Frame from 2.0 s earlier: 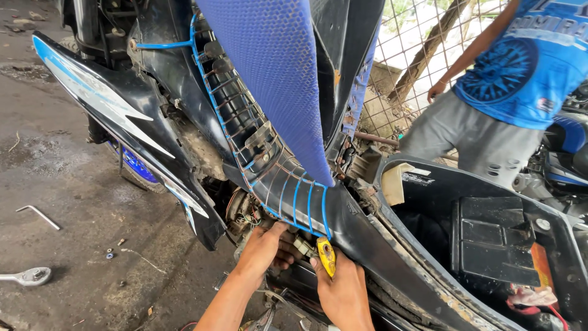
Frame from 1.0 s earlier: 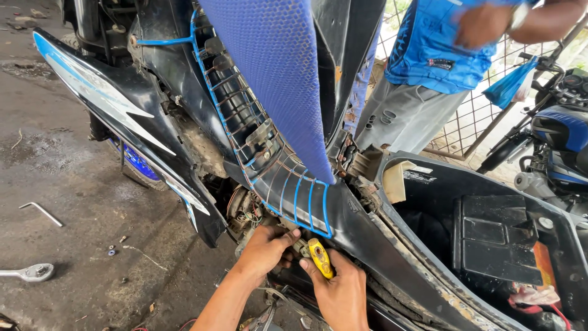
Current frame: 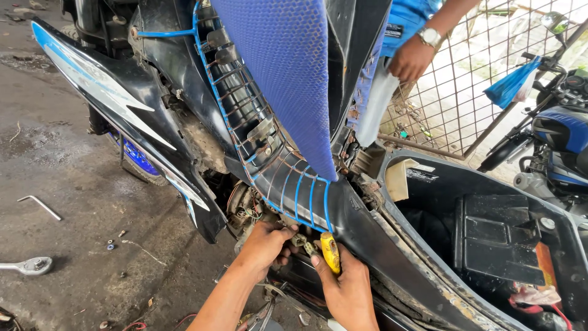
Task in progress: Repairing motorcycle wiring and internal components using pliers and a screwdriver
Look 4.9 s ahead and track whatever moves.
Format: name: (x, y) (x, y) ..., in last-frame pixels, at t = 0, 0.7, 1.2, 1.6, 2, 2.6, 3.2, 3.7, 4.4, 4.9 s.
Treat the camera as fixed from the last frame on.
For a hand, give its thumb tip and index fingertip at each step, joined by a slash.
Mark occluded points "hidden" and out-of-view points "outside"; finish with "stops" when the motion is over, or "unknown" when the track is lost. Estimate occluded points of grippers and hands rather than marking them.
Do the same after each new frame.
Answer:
yellow-handled screwdriver: (330, 253) (330, 254) (327, 256) (320, 258) stops
left hand: (296, 229)/(299, 232) (299, 228)/(297, 230) (303, 229)/(303, 234) (302, 231)/(305, 235) (303, 231)/(303, 236) (300, 231)/(300, 238) (304, 231)/(303, 240) (300, 234)/(300, 236) (297, 228)/(297, 241) (294, 225)/(291, 247)
right hand: (315, 256)/(318, 242) (316, 256)/(324, 251) (314, 256)/(327, 267) (312, 257)/(324, 267) (311, 259)/(322, 263) (308, 257)/(320, 263) (305, 259)/(316, 261) (303, 260)/(314, 262) (305, 260)/(317, 265) (307, 258)/(316, 259)

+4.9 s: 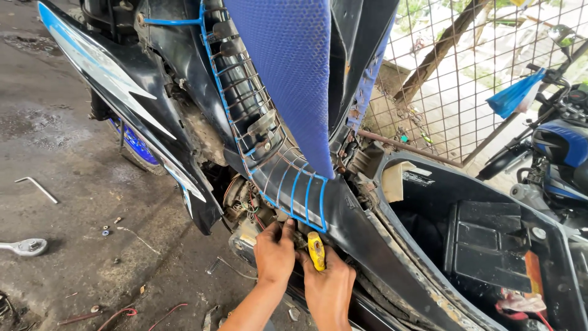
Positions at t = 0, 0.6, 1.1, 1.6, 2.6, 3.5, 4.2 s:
left hand: (290, 221)/(286, 242) (293, 222)/(292, 235) (300, 230)/(296, 239) (297, 226)/(299, 232) (293, 226)/(295, 238) (290, 226)/(299, 236) (290, 227)/(297, 240)

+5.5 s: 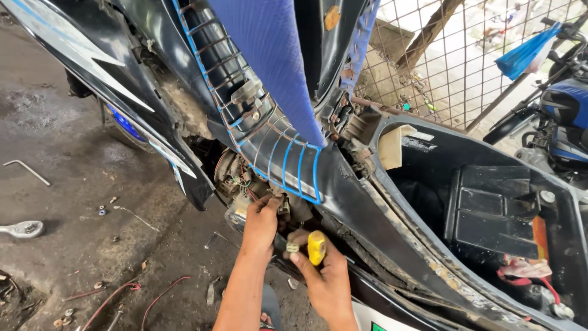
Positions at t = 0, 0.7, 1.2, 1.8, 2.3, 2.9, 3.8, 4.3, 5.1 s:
yellow-handled screwdriver: (316, 248) (326, 245) (326, 244) (327, 244) (327, 244) (326, 239) (316, 224) (313, 220) (314, 229)
off-white wiring connector plug: (292, 247) (299, 244) (300, 243) (300, 243) (301, 241) (301, 234) (293, 216) (294, 216) (292, 222)
left hand: (280, 197)/(288, 197) (279, 197)/(290, 202) (278, 198)/(290, 199) (279, 197)/(290, 201) (278, 197)/(290, 198) (282, 195)/(292, 202) (291, 195)/(283, 214) (291, 197)/(285, 218) (286, 199)/(290, 209)
right hand: (293, 253)/(295, 246) (300, 250)/(305, 244) (300, 250)/(306, 243) (301, 249)/(306, 242) (301, 248)/(306, 241) (302, 241)/(307, 234) (296, 223)/(300, 219) (293, 221)/(298, 219) (293, 233)/(298, 219)

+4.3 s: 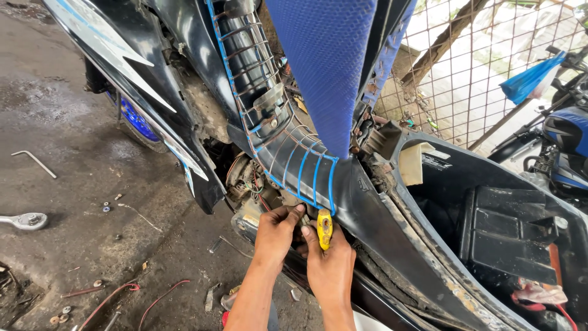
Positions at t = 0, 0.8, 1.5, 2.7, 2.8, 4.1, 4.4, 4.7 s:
yellow-handled screwdriver: (324, 229) (325, 238) (330, 252) (327, 272) (324, 273) (323, 247) (334, 242) (329, 240)
off-white wiring connector plug: (306, 223) (303, 230) (297, 236) (297, 236) (297, 236) (300, 235) (307, 228) (303, 228)
left hand: (302, 205)/(295, 225) (297, 206)/(300, 217) (288, 207)/(293, 212) (293, 205)/(300, 212) (294, 205)/(298, 217) (292, 206)/(299, 211) (296, 206)/(302, 215) (298, 204)/(305, 209)
right hand: (305, 229)/(309, 228) (303, 241)/(308, 227) (310, 253)/(306, 240) (310, 256)/(302, 249) (308, 255)/(300, 249) (301, 247)/(308, 240) (307, 239)/(310, 234) (305, 237)/(307, 231)

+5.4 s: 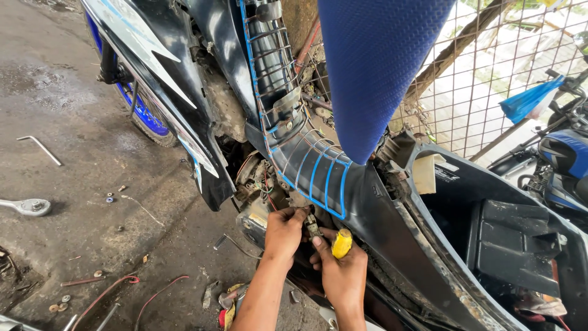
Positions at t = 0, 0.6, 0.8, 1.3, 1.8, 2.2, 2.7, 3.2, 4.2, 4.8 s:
left hand: (307, 208)/(311, 219) (309, 210)/(314, 214) (314, 216)/(313, 216) (315, 219)/(308, 209) (315, 204)/(313, 218) (315, 203)/(311, 222) (313, 203)/(313, 220) stops

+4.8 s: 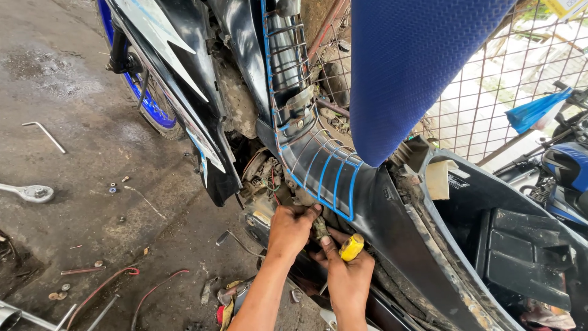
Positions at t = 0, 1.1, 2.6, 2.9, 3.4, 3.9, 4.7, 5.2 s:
yellow-handled screwdriver: (351, 248) (350, 245) (340, 246) (338, 255) (353, 260) outside outside outside
yellow-handled pliers: hidden hidden hidden hidden hidden (230, 322) outside (191, 312)
left hand: (319, 206)/(320, 218) (323, 207)/(327, 216) (319, 208)/(325, 213) (321, 231)/(317, 210) (318, 220)/(312, 209) (273, 276)/(276, 270) outside outside
right hand: (324, 239)/(327, 230) (326, 235)/(332, 229) (329, 245)/(327, 250) (320, 250)/(323, 235) (327, 252)/(331, 237) outside outside outside

